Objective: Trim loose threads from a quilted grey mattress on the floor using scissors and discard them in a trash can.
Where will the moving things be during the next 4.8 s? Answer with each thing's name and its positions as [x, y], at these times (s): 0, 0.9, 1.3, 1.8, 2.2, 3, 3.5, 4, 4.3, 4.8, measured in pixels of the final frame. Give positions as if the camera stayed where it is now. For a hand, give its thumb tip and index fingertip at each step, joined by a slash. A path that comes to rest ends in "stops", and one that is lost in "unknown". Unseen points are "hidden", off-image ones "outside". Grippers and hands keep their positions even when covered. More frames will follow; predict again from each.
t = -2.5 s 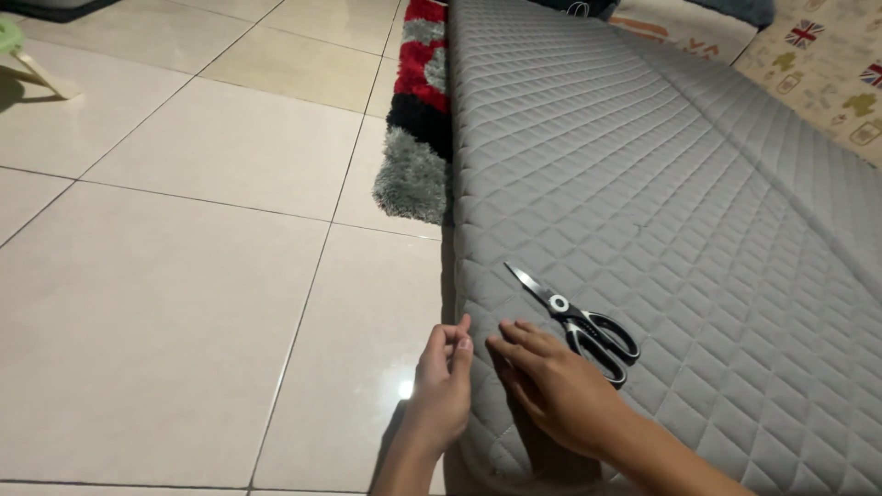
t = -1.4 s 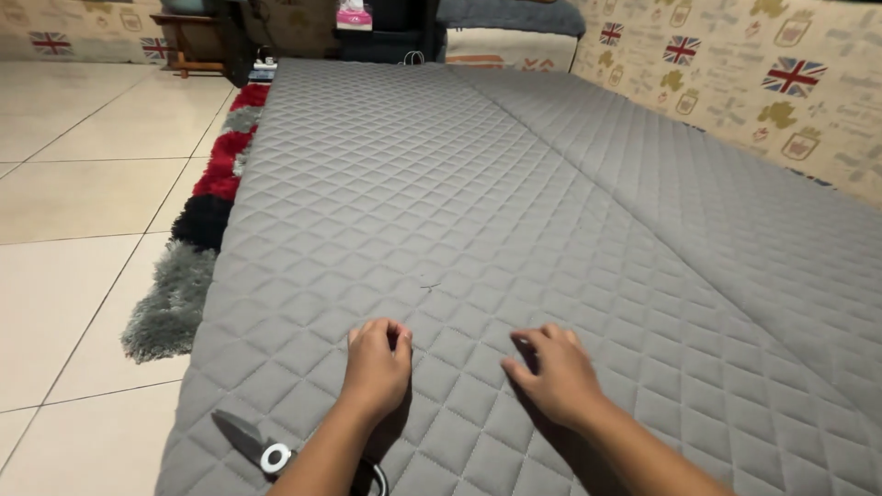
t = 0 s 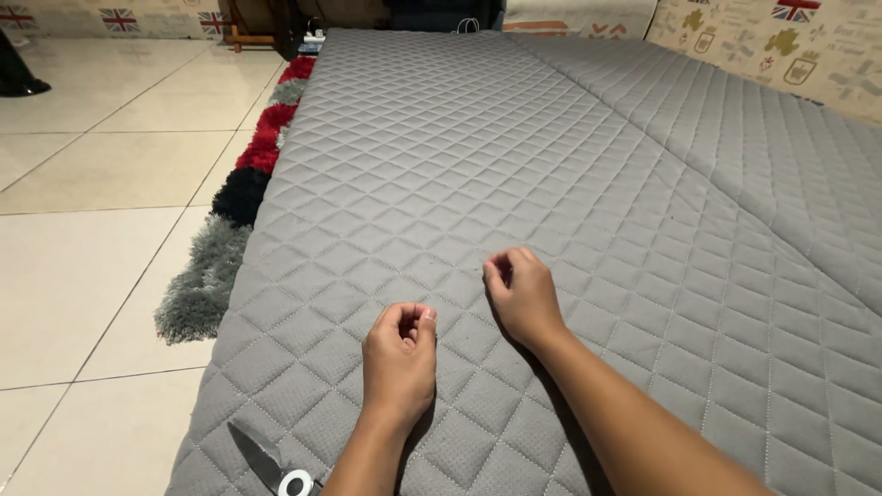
left hand: [430, 310]/[429, 318] [418, 136]/[419, 170] unknown
right hand: [487, 264]/[493, 266] [784, 55]/[732, 96] unknown

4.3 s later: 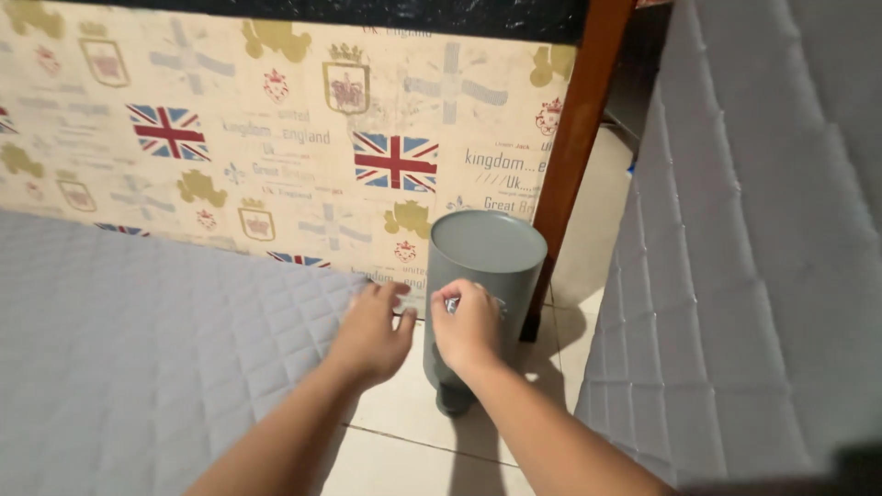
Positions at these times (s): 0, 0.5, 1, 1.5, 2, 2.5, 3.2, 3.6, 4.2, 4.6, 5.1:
grey pedal trash can with lid: [485, 289] [482, 298] [472, 319] [492, 288] stops
left hand: [410, 316]/[403, 291] [444, 240]/[458, 265] [442, 246]/[453, 268] [428, 265]/[436, 282] [39, 197]/[150, 217] unknown
right hand: [436, 295]/[444, 301] [467, 302]/[466, 300] [490, 286]/[494, 287] [498, 299]/[503, 286] [414, 275]/[425, 301] unknown

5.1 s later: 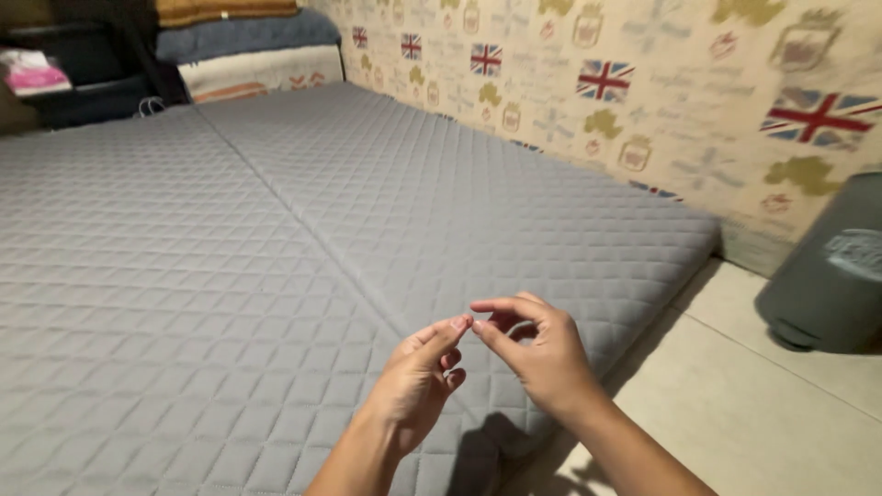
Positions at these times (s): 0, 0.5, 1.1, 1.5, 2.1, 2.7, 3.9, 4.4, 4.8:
grey pedal trash can with lid: [834, 269] [834, 269] [834, 269] [834, 269] [813, 246] outside hidden hidden hidden
small loose thread: [470, 320] [604, 311] hidden hidden hidden hidden hidden hidden hidden
left hand: [458, 321]/[464, 326] [585, 314]/[589, 326] [702, 263]/[685, 287] [627, 279]/[612, 250] [613, 291]/[603, 253] [545, 342]/[526, 306] [319, 377]/[273, 352] [308, 357]/[271, 336] [286, 330]/[281, 324]
right hand: [477, 327]/[473, 310] [623, 318]/[620, 312] [820, 266]/[813, 267] [804, 229]/[803, 230] [857, 201]/[865, 204] [764, 245]/[778, 250] [447, 384]/[454, 333] [430, 374]/[453, 329] [427, 382]/[448, 331]

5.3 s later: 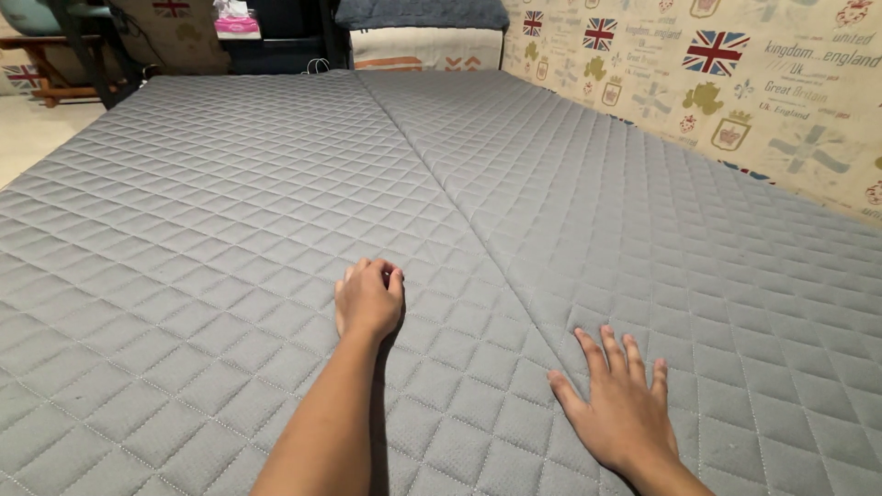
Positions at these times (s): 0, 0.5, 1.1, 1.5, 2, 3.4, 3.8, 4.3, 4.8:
black and white scissors: hidden hidden outside outside [532, 310] [489, 293] [485, 290] [476, 287] [487, 287]
small loose thread: [428, 272] [428, 272] hidden hidden hidden [411, 280] [412, 277] [410, 275] [403, 268]
left hand: [399, 273]/[393, 275] [346, 312]/[349, 305] outside outside [587, 332]/[482, 274] [406, 271]/[399, 277] [408, 271]/[402, 276] [407, 268]/[402, 275] [399, 265]/[397, 272]
right hand: [552, 379]/[583, 331] [616, 385]/[623, 344] [606, 348]/[600, 317] [598, 384]/[583, 350] [563, 347]/[531, 347] [519, 322]/[523, 294] [514, 317]/[517, 290] [507, 311]/[512, 287] [515, 312]/[523, 293]

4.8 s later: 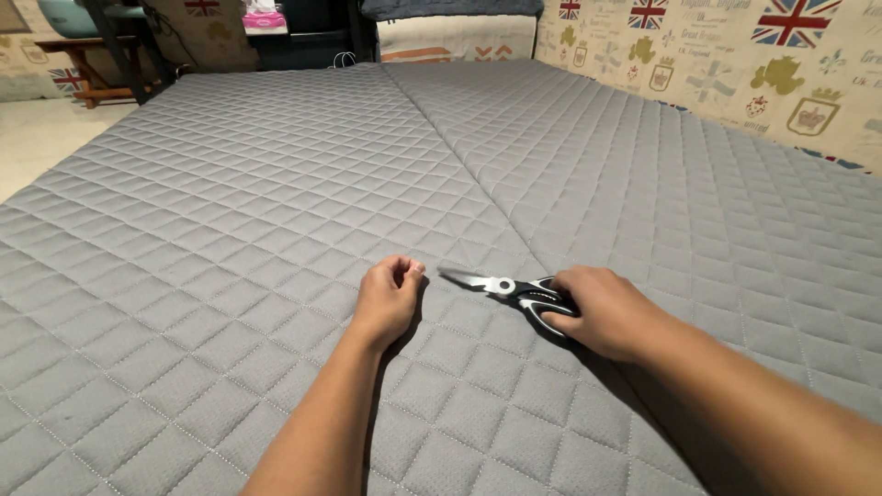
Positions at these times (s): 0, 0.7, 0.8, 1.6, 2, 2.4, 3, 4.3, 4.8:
black and white scissors: [517, 291] [724, 314] [748, 328] outside outside outside outside outside outside
small loose thread: [423, 269] hidden hidden outside outside hidden hidden hidden hidden
left hand: [420, 266]/[418, 273] [462, 277]/[460, 289] [528, 283]/[519, 289] outside outside outside outside [795, 334]/[759, 329] [699, 343]/[695, 297]
right hand: [546, 317]/[553, 296] [731, 345]/[750, 336] [757, 359]/[769, 342] outside outside outside outside outside [768, 373]/[775, 345]

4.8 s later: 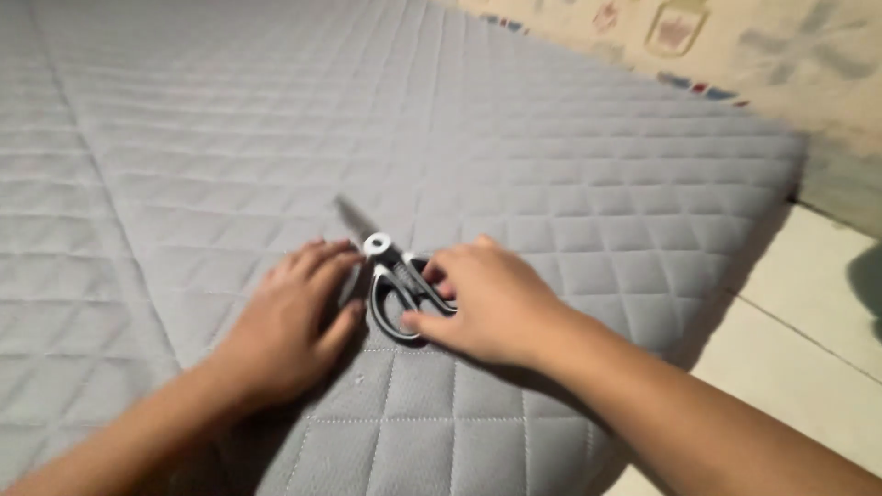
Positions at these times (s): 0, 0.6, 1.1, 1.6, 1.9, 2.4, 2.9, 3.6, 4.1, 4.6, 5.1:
black and white scissors: [390, 265] [325, 313] [378, 313] [443, 323] [537, 234] [564, 119] outside hidden hidden hidden hidden
left hand: [352, 308]/[352, 251] [276, 392]/[246, 327] [296, 416]/[263, 350] [341, 421]/[300, 353] [423, 330]/[388, 273] [459, 232]/[426, 185] [503, 200]/[467, 169] unknown
right hand: [400, 334]/[430, 290] [345, 390]/[374, 364] [370, 397]/[400, 365] [426, 396]/[454, 368] [492, 315]/[518, 296] [525, 233]/[541, 209] [709, 211]/[713, 217] unknown

